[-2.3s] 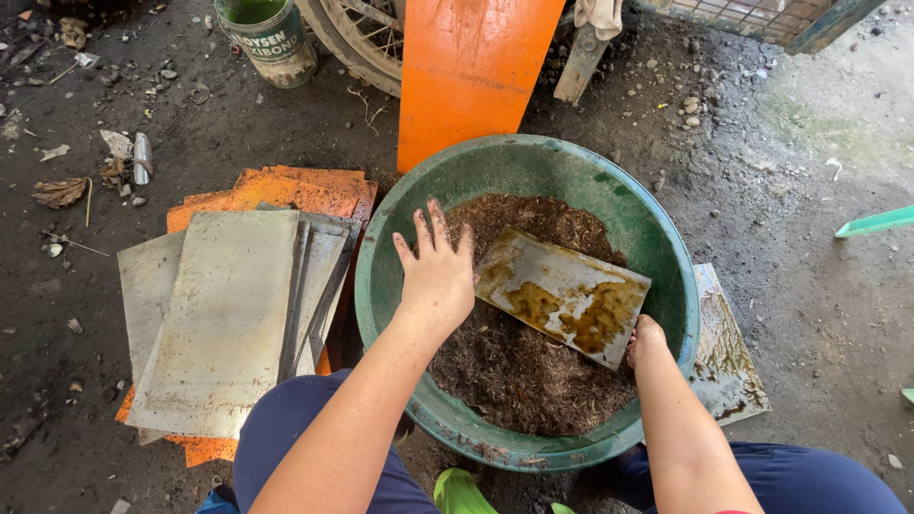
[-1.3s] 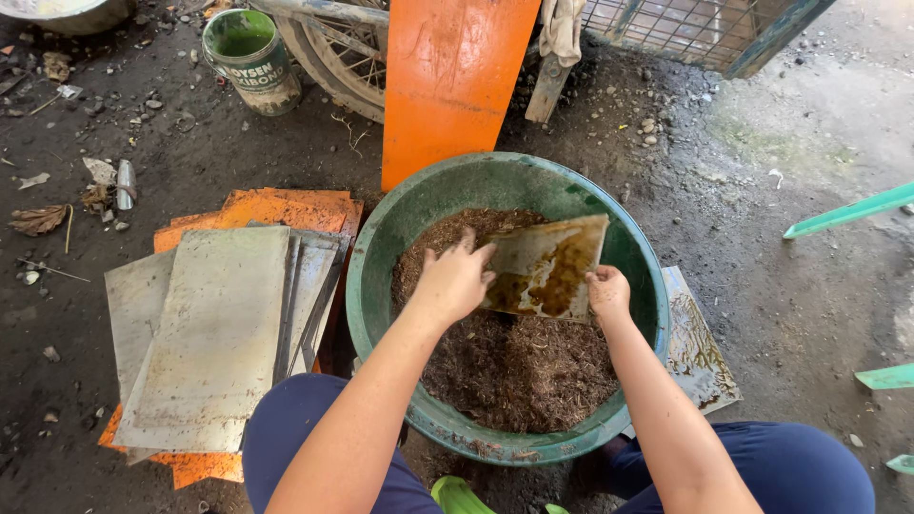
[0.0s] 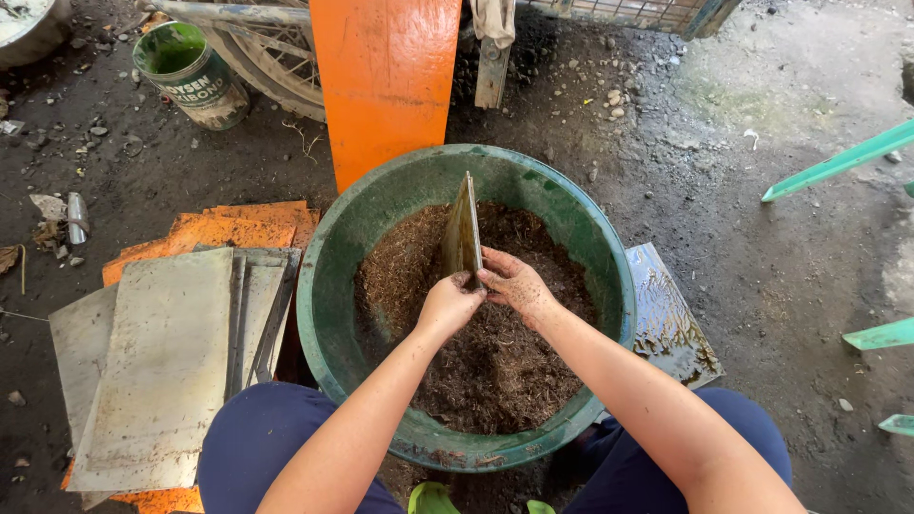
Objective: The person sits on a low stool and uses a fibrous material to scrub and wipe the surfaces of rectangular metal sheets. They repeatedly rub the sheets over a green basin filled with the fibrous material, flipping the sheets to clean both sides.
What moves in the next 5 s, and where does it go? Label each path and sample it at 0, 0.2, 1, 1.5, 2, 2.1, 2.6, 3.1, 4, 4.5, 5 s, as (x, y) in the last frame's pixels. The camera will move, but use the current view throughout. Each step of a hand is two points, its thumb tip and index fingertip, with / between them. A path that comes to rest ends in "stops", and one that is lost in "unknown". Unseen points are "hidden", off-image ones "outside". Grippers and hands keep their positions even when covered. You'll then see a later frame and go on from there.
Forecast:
rectangular metal sheet: (460, 236) (459, 238) (460, 239) (445, 233) (449, 234) (436, 231) (413, 255) (417, 250) (420, 308) (431, 330) (435, 324)
rectangular metal sheet: (473, 233) (471, 235) (469, 236) (453, 232) (464, 234) (477, 237) (508, 259) (536, 221) (528, 258) stops
left hand: (483, 291)/(479, 282) (480, 298)/(477, 291) (478, 300)/(469, 276) (461, 291)/(448, 254) (462, 296)/(451, 254) (448, 291)/(438, 253) (395, 268)/(383, 258) (403, 257)/(395, 251) (382, 314)/(383, 298) (402, 346)/(392, 327) (407, 337)/(386, 317)
right hand: (481, 272)/(479, 249) (478, 277)/(480, 251) (475, 281)/(478, 257) (480, 277)/(493, 260) (473, 276)/(478, 263) (492, 270)/(487, 264) (562, 250)/(566, 248) (600, 228)/(604, 216) (482, 441)/(480, 408) (497, 430)/(496, 371) (497, 410)/(495, 360)

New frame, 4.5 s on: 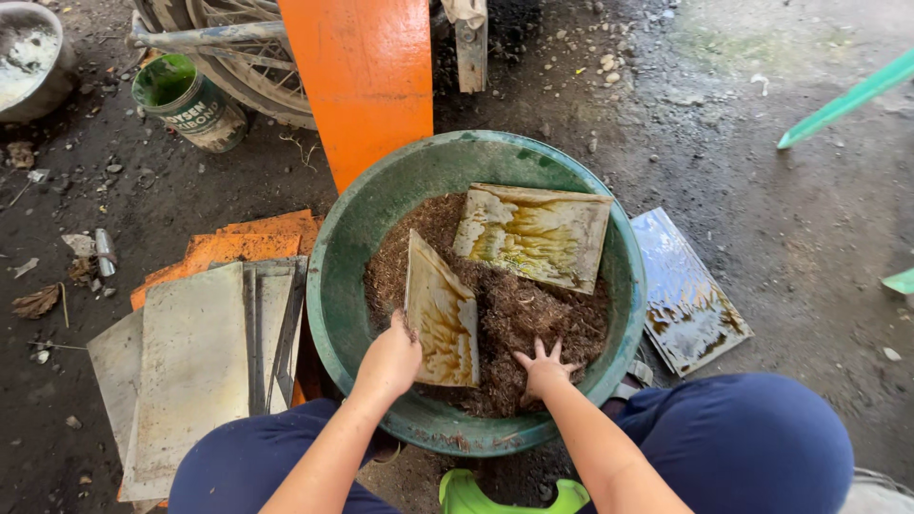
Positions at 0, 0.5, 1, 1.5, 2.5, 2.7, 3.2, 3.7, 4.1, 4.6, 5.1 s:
rectangular metal sheet: (440, 314) (444, 308) (441, 314) (441, 312) (477, 274) (479, 272) (478, 269) (477, 275) (472, 279) (461, 288) (464, 312)
handful of brown fibrous material: hidden (536, 337) (547, 356) (510, 314) (509, 295) (509, 294) (497, 309) (503, 304) (479, 312) (489, 288) (504, 278)
left hand: (412, 332)/(402, 315) (416, 323)/(396, 307) (413, 326)/(393, 309) (409, 318)/(406, 307) (480, 316)/(443, 271) (495, 321)/(449, 276) (461, 297)/(435, 274) (445, 290)/(434, 268) (425, 284)/(435, 284) (443, 300)/(439, 272) (452, 315)/(432, 281)
right hand: (522, 407)/(515, 351) (520, 388)/(513, 340) (523, 398)/(520, 360) (503, 343)/(517, 294) (491, 293)/(499, 283) (496, 292)/(499, 280) (477, 309)/(495, 290) (487, 306)/(497, 295) (466, 315)/(482, 304) (474, 295)/(482, 283) (489, 264)/(498, 267)

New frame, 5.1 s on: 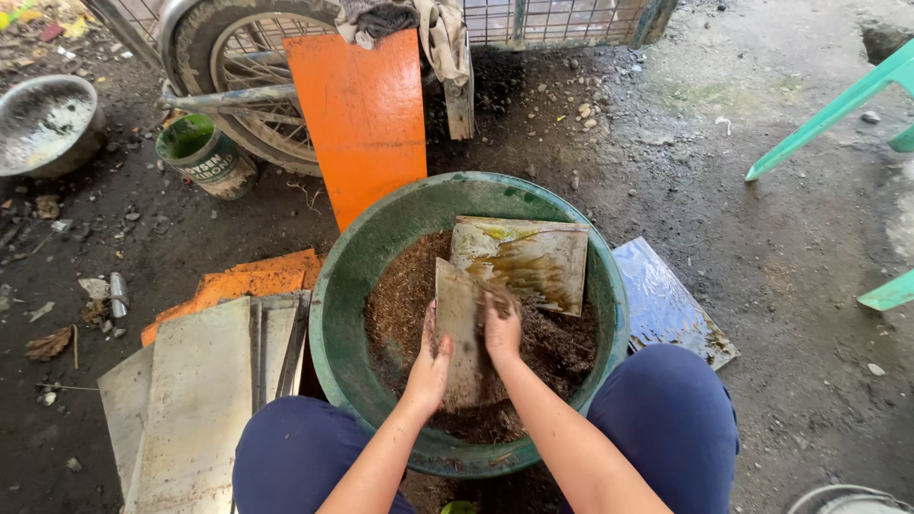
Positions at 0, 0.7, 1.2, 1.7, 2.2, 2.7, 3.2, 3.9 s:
rectangular metal sheet: (461, 331) (466, 332) (455, 334) (455, 319) (464, 331) (464, 334) (475, 326) (457, 310)
handful of brown fibrous material: (498, 303) (517, 312) (476, 297) (466, 284) (464, 272) (467, 279) (509, 332) (462, 335)
left hand: (450, 334)/(431, 304) (447, 336)/(429, 306) (442, 319)/(426, 296) (454, 324)/(432, 297) (468, 327)/(441, 294) (456, 324)/(451, 304) (455, 325)/(445, 313) (424, 308)/(433, 308)
right hand: (483, 289)/(493, 293) (505, 297)/(530, 306) (491, 277)/(491, 271) (461, 280)/(463, 278) (461, 259)/(472, 250) (460, 278)/(460, 265) (492, 325)/(498, 315) (456, 334)/(458, 323)

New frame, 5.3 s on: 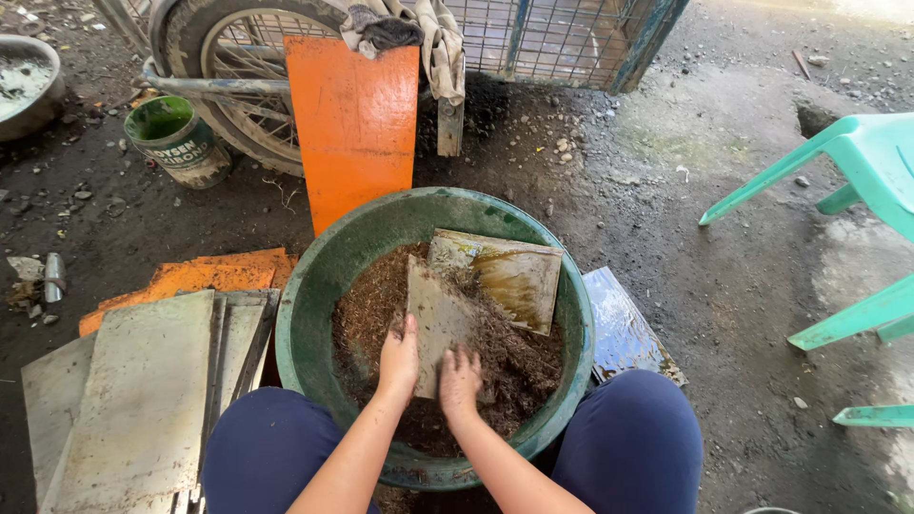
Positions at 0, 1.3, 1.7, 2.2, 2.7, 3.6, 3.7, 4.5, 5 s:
rectangular metal sheet: (440, 326) (397, 358) (395, 367) (385, 353) (369, 323) (357, 332) (355, 332) (352, 322) (352, 321)
handful of brown fibrous material: (461, 357) (431, 311) (463, 297) (491, 305) (420, 337) hidden hidden hidden (467, 410)
left hand: (409, 317)/(413, 326) (359, 378)/(363, 375) (355, 396)/(357, 387) (321, 380)/(321, 369) (322, 351)/(320, 341) (294, 347)/(293, 337) (298, 348)/(296, 337) (298, 338)/(296, 327) (300, 339)/(298, 333)
right hand: (449, 351)/(455, 343) (425, 320)/(423, 301) (457, 300)/(459, 284) (485, 300)/(490, 288) (413, 343)/(412, 320) (431, 428)/(437, 397) (434, 450)/(430, 415) (440, 454)/(443, 413) (454, 449)/(454, 424)

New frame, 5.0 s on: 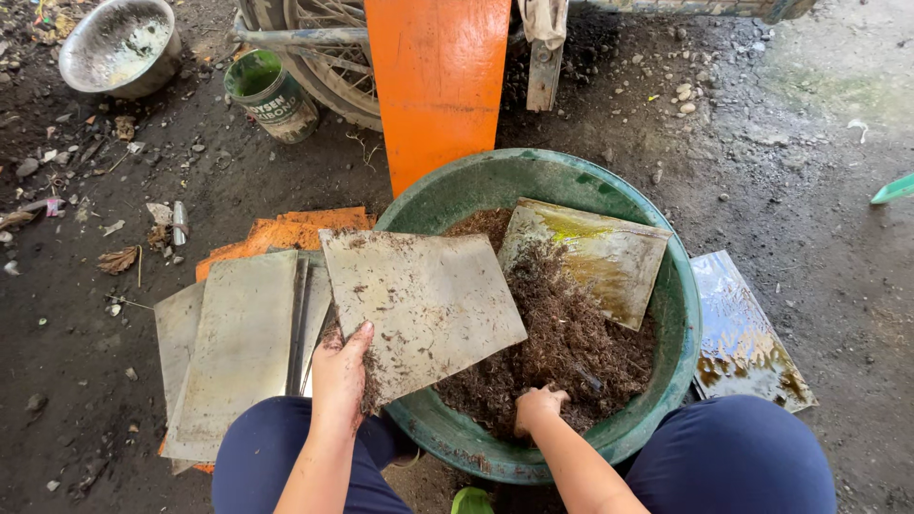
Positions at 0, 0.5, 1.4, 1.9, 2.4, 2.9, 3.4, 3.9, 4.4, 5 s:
rectangular metal sheet: (421, 310) (441, 320) (500, 317) (504, 320) (495, 323) (486, 330) (477, 339) (440, 356) (421, 365) (431, 381)
handful of brown fibrous material: (540, 397) (537, 419) (474, 341) (467, 347) (464, 358) (533, 366) (516, 345) (536, 344) (533, 328) hidden
left hand: (368, 327)/(368, 317) (402, 324)/(406, 316) (435, 309)/(447, 322) (437, 306)/(461, 315) (433, 310)/(452, 315) (451, 317)/(439, 311) (452, 340)/(441, 321) (381, 375)/(376, 345) (356, 380)/(355, 353) (375, 408)/(374, 378)
right hand: (523, 436)/(524, 408) (532, 417)/(514, 396) (480, 342)/(479, 332) (463, 354)/(460, 342) (469, 367)/(469, 341) (507, 360)/(517, 351) (496, 342)/(510, 321) (543, 328)/(550, 316) (549, 310)/(533, 314) (551, 304)/(554, 282)

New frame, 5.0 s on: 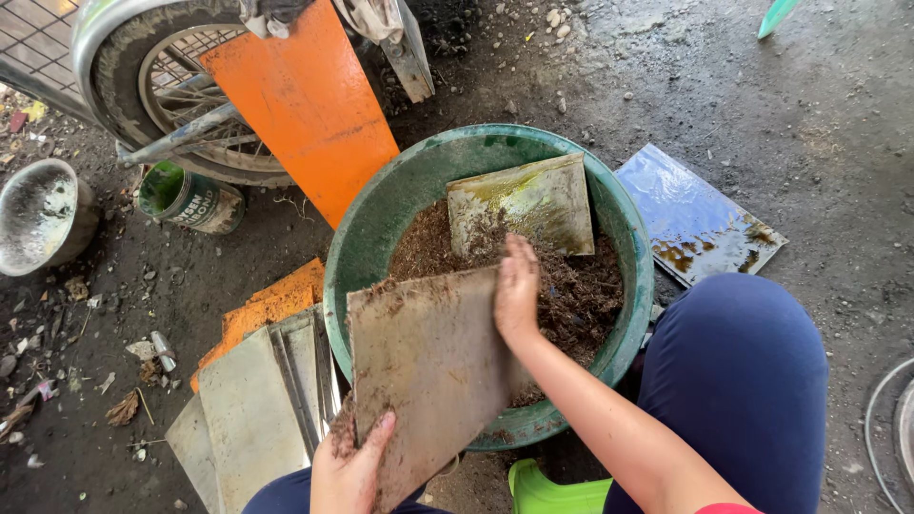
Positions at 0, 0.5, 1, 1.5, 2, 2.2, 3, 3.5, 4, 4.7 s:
rectangular metal sheet: (428, 371) (430, 367) (384, 345) (325, 350) (331, 346) (348, 350) (466, 315) (463, 315) (404, 337) (524, 280)
handful of brown fibrous material: hidden hidden hidden hidden hidden (537, 381) (528, 310) (514, 298) (538, 240) (529, 207)
left hand: (387, 417)/(378, 392) (396, 408)/(387, 382) (328, 403)/(303, 376) (297, 403)/(272, 388) (300, 401)/(285, 386) (317, 391)/(309, 379) (431, 327)/(427, 323) (424, 326)/(424, 322) (299, 377)/(295, 360) (533, 313)/(513, 296)
right hand: (504, 255)/(503, 235) (451, 264)/(440, 240) (508, 279)/(506, 271) (508, 398)/(482, 379) (521, 400)/(507, 374) (532, 392)/(526, 371) (517, 321)/(524, 299) (501, 301)/(512, 291) (523, 230)/(526, 231) (520, 234)/(530, 196)

